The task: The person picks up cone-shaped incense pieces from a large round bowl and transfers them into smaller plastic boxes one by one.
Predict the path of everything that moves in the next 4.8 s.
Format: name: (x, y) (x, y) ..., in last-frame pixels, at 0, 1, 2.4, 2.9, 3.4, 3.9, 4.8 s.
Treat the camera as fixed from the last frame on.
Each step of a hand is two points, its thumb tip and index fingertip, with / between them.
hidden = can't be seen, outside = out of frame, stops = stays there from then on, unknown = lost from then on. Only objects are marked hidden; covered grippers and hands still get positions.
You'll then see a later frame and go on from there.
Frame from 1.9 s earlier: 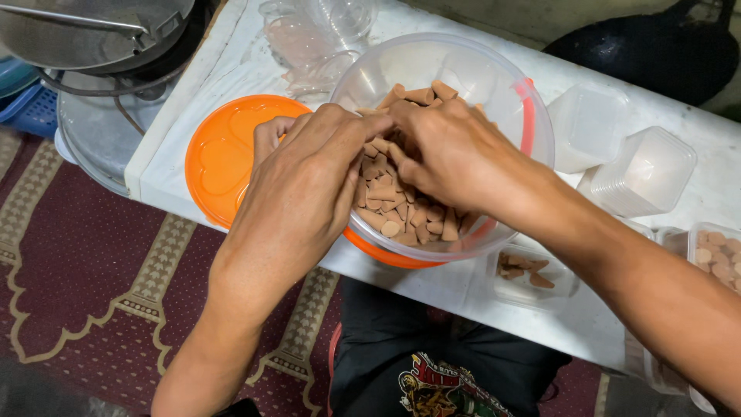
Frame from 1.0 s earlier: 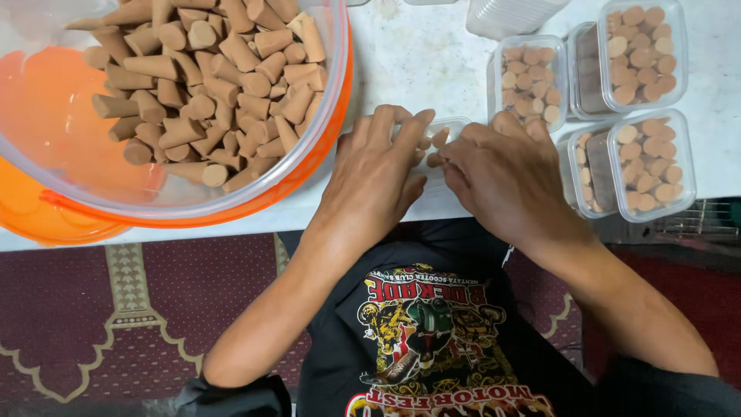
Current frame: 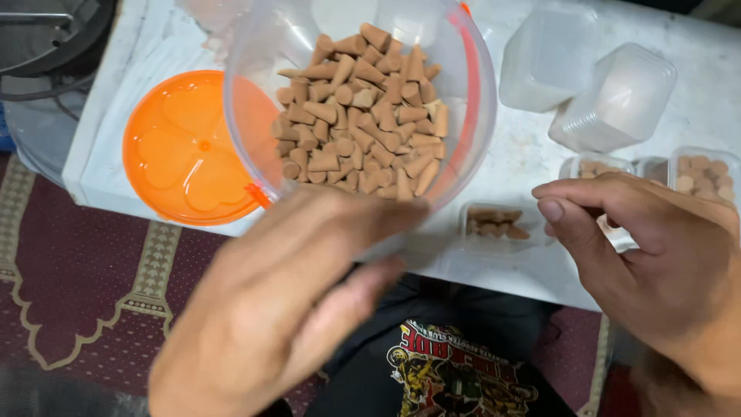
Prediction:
brown incense cone: hidden hidden hidden hidden hidden (432, 173) (481, 245)
left hand: (386, 280)/(413, 216) (339, 163)/(332, 176) (234, 181)/(261, 183) (283, 144)/(279, 176) (277, 154)/(283, 174) (375, 204)/(373, 195) (480, 265)/(484, 200)
right hand: (555, 203)/(540, 204) (395, 176)/(407, 187) (381, 170)/(386, 177) (363, 158)/(368, 165) (367, 174)/(367, 174) (451, 189)/(430, 169) (489, 249)/(488, 254)

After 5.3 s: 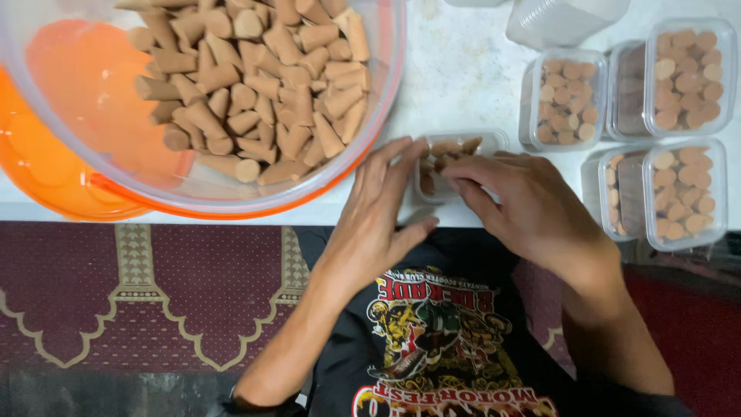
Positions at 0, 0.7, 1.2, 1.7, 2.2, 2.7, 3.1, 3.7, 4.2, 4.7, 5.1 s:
brown incense cone: hidden hidden hidden (195, 141) (488, 175) (448, 182) (447, 180) hidden hidden hidden hidden
left hand: (434, 219)/(422, 147) (8, 91)/(34, 31) (19, 80)/(29, 19) (229, 160)/(235, 100) (454, 217)/(504, 187) (424, 189)/(453, 143) (422, 192)/(447, 147) (417, 215)/(438, 157) (202, 121)/(217, 121) (219, 85)/(231, 95) (204, 77)/(205, 91)
right hand: (457, 187)/(445, 177) (210, 115)/(189, 115) (216, 125)/(215, 137) (331, 150)/(309, 118) (494, 186)/(483, 170) (454, 181)/(454, 181) (464, 176)/(459, 179) (478, 180)/(463, 179) (461, 68)/(442, 59) (339, 38)/(381, 79) (369, 39)/(364, 60)

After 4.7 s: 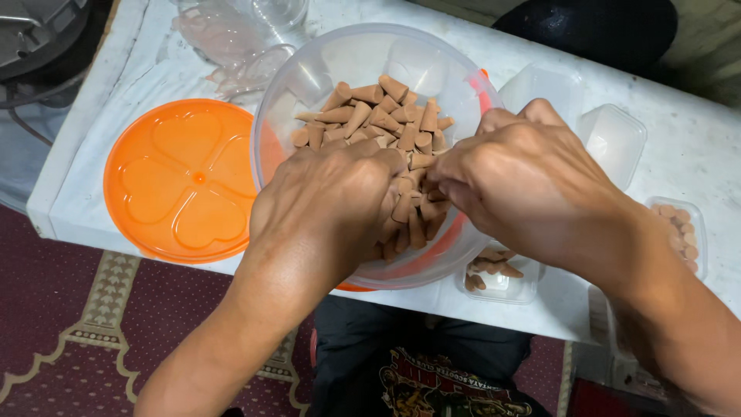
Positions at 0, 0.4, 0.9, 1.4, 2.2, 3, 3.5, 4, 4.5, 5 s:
brown incense cone: hidden hidden hidden hidden hidden hidden (394, 185) (542, 293) (500, 285) (501, 286)
left hand: (368, 190)/(369, 196) (358, 182)/(355, 191) (345, 156)/(357, 132) (299, 185)/(329, 158) (293, 192)/(333, 156) (301, 190)/(334, 148) (334, 204)/(349, 177) (565, 358)/(584, 327) (477, 309)/(489, 289) (475, 308)/(489, 285)
right hand: (458, 176)/(488, 210) (472, 177)/(462, 188) (427, 181)/(416, 190) (402, 166)/(398, 184) (397, 181)/(390, 209) (372, 142)/(390, 161) (385, 202)/(435, 194) (558, 303)/(555, 298) (514, 285)/(519, 305) (512, 293)/(504, 296)

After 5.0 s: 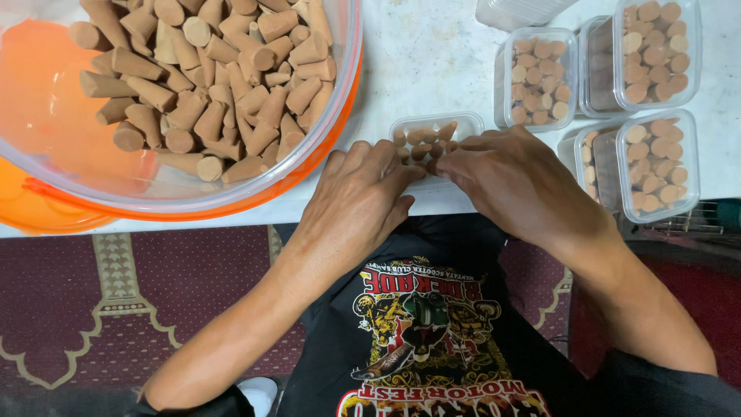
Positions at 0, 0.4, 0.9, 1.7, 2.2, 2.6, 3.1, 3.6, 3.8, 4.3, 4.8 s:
brown incense cone: hidden hidden hidden hidden (261, 21) (480, 161) (461, 160) (461, 161) (464, 160) hidden hidden
left hand: (406, 201)/(418, 170) (359, 304)/(380, 238) outside (36, 40)/(65, 30) (174, 115)/(163, 15) (441, 190)/(484, 154) (441, 165)/(457, 151) (445, 161)/(446, 161) (435, 157)/(438, 160) (187, 211)/(205, 167) (150, 44)/(144, 49)
right hand: (446, 172)/(441, 178) (462, 147)/(456, 133) (166, 67)/(122, 28) outside (275, 42)/(267, 2) (488, 166)/(482, 153) (468, 164)/(464, 159) (471, 163)/(471, 166) (479, 156)/(478, 154) (381, 66)/(386, 82) (279, 30)/(274, 40)

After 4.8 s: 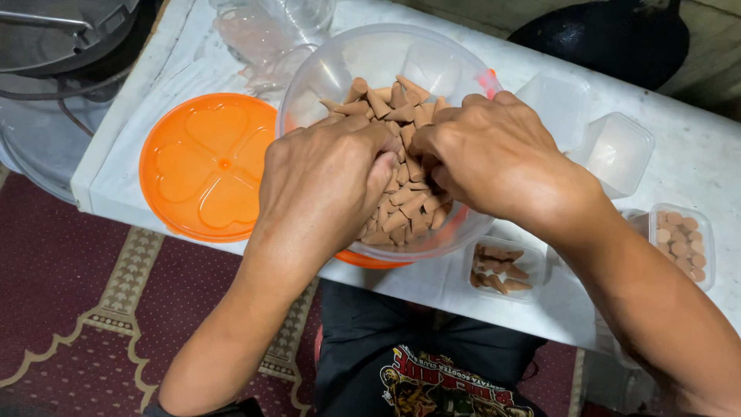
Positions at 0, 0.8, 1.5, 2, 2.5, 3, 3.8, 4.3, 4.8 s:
brown incense cone: hidden (544, 274) (521, 277) (514, 272) hidden hidden hidden hidden hidden
left hand: (389, 157)/(379, 156) (547, 323)/(553, 306) (508, 277)/(522, 262) (517, 268)/(516, 268) (530, 256)/(516, 261) (512, 267)/(516, 263) (532, 267)/(502, 275) (509, 261)/(502, 259) (511, 263)/(509, 254)
right hand: (449, 165)/(440, 169) (559, 281)/(551, 271) (532, 276)/(529, 289) (528, 279)/(522, 287) (528, 278)/(524, 281) (525, 277)/(519, 279) (523, 278)/(519, 272) (524, 276)/(527, 273) (518, 273)/(520, 269)

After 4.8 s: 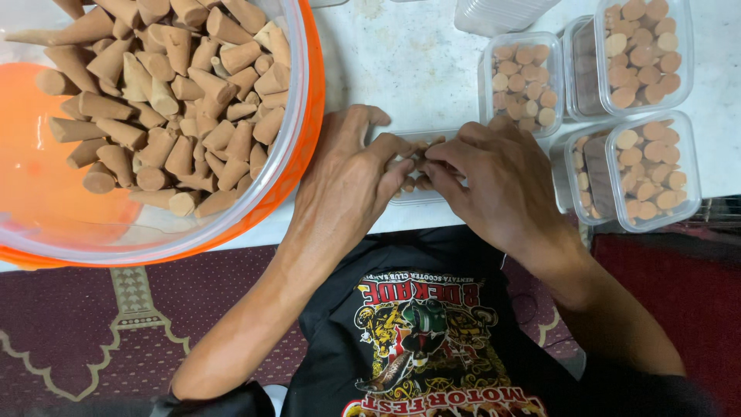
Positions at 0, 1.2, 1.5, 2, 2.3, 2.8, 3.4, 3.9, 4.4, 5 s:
brown incense cone: hidden hidden hidden hidden hidden hidden hidden hidden (390, 120) (431, 152)
left hand: (407, 161)/(407, 150) (396, 175)/(391, 137) (394, 162)/(381, 127) (392, 158)/(388, 130) (391, 160)/(388, 132) (377, 198)/(369, 151) outside (62, 81)/(95, 112) (147, 181)/(167, 139) (387, 186)/(386, 158)
right hand: (430, 166)/(433, 160) (472, 141)/(466, 130) (461, 167)/(482, 117) (448, 168)/(469, 112) (450, 167)/(464, 112) (467, 146)/(460, 146) (178, 120)/(118, 90) (198, 84)/(208, 84) (394, 114)/(388, 97) (430, 149)/(429, 138)

